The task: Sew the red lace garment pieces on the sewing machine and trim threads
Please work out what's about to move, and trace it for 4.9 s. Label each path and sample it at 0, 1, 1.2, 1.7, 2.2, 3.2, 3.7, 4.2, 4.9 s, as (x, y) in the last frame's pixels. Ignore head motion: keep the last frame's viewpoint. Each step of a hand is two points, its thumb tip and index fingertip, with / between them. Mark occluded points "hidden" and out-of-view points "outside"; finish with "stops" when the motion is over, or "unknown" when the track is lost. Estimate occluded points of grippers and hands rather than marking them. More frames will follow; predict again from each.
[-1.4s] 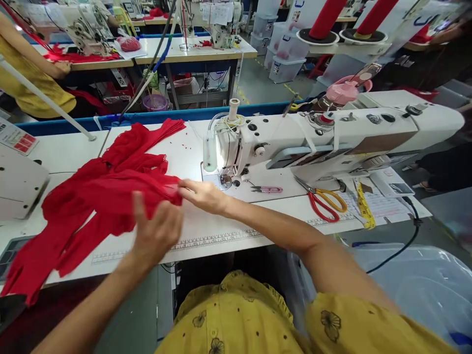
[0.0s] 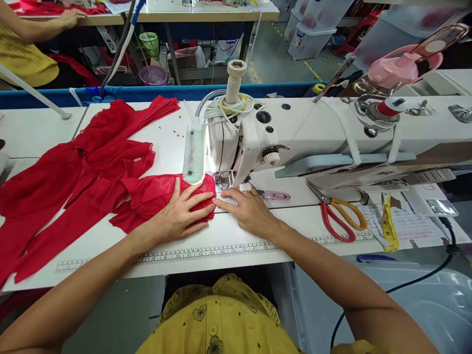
red lace bra: (164, 199) (169, 182) stops
left hand: (205, 221)/(216, 208) (210, 204)/(219, 192) (211, 204)/(220, 192) (216, 206)/(223, 192) (209, 206)/(218, 202) (210, 206)/(219, 200) (205, 201)/(216, 199) (206, 201)/(218, 197) (208, 198)/(218, 196)
right hand: (242, 205)/(215, 200) (246, 199)/(229, 197) (247, 199)/(229, 198) (240, 197)/(218, 188) (238, 195)/(214, 184) (239, 196)/(215, 185) (241, 198)/(215, 184) (240, 197)/(215, 185) (266, 193)/(254, 186)

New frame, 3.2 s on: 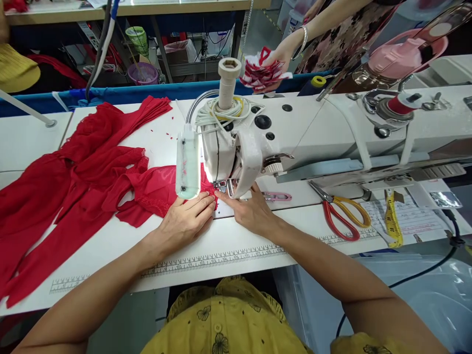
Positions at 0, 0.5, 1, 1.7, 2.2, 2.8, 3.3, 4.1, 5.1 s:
right hand: (239, 199)/(213, 190) (240, 202)/(213, 189) (239, 201)/(213, 191) (266, 196)/(253, 189) (291, 209)/(280, 200) (251, 181)/(247, 177) (283, 184)/(277, 178) (265, 182)/(265, 179) (237, 207)/(231, 199)

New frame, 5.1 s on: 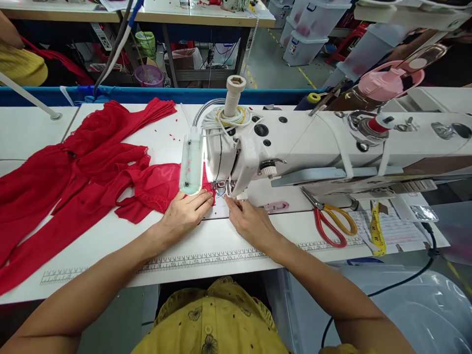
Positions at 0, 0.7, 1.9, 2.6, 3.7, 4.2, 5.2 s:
red lace bra: (162, 188) (162, 187) (153, 205) (198, 293) (206, 228) (206, 225) (208, 223)
left hand: (204, 204)/(214, 202) (204, 202)/(217, 198) (185, 215)/(187, 210) (132, 274)/(140, 252) (198, 243)/(208, 226) (213, 260)/(219, 236) (197, 227)/(210, 219)
right hand: (233, 208)/(228, 201) (237, 208)/(230, 199) (256, 209)/(251, 205) (257, 275)/(253, 272) (221, 226)/(212, 215) (220, 219)/(203, 211) (219, 230)/(210, 222)

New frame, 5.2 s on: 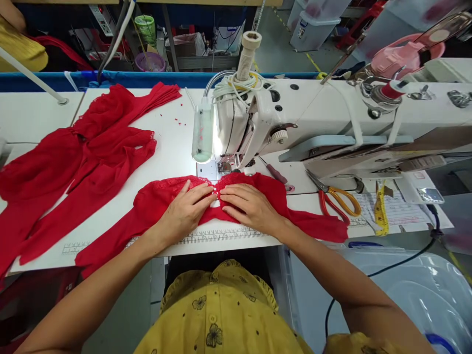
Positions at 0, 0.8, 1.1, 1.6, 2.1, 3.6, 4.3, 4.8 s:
red lace bra: (215, 202) (214, 191) stops
left hand: (205, 206)/(217, 198) (212, 204)/(214, 182) (210, 204)/(215, 184) (210, 203)/(215, 191) stops
right hand: (226, 208)/(218, 201) (220, 208)/(216, 189) (220, 208)/(218, 189) (221, 207)/(217, 193) (222, 207)/(219, 194) (220, 202)/(218, 190) stops

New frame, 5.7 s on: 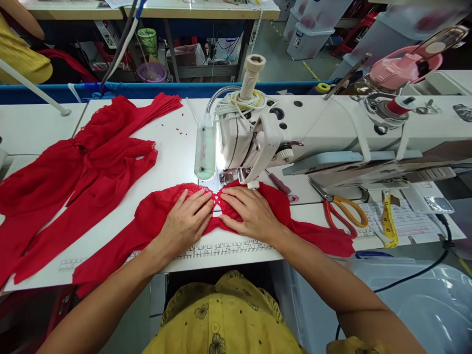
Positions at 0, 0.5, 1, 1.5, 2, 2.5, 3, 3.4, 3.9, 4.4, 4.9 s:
red lace bra: (217, 206) (215, 212) (215, 218) (220, 211) (218, 214) (218, 214) (215, 208) stops
awl with dark pink handle: (278, 183) (278, 183) (278, 183) (278, 183) (249, 211) (204, 254) hidden hidden hidden hidden hidden
left hand: (209, 215)/(215, 203) (209, 216)/(217, 202) (203, 220)/(209, 210) (218, 218)/(220, 205) (225, 248)/(235, 239) (194, 247)/(212, 237) (198, 207)/(211, 200) (202, 205)/(211, 199) (206, 204)/(211, 197) stops
right hand: (222, 215)/(221, 196) (220, 216)/(219, 198) (235, 211)/(226, 201) (233, 207)/(225, 201) (294, 181)/(287, 180) (223, 249)/(211, 240) (220, 218)/(218, 206) stops

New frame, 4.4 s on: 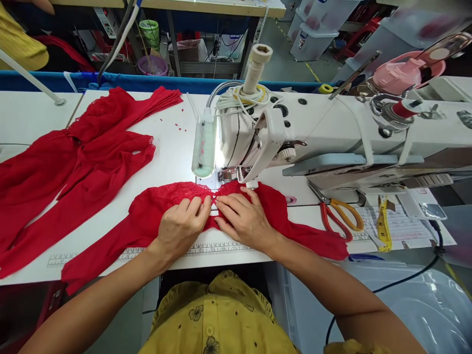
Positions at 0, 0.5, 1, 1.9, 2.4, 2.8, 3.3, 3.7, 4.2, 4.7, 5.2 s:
left hand: (202, 205)/(209, 197) (205, 203)/(211, 196) (204, 204)/(209, 197) (222, 246)/(225, 234) (205, 206)/(217, 202) (206, 206)/(217, 200) (206, 214)/(208, 189) (203, 215)/(208, 189) (204, 215)/(212, 197) (208, 220)/(209, 190) (206, 218)/(214, 199)
right hand: (219, 215)/(215, 204) (218, 216)/(214, 205) (219, 215)/(214, 205) (233, 226)/(211, 218) (221, 203)/(215, 200) (220, 205)/(220, 197) (218, 218)/(222, 192) stops

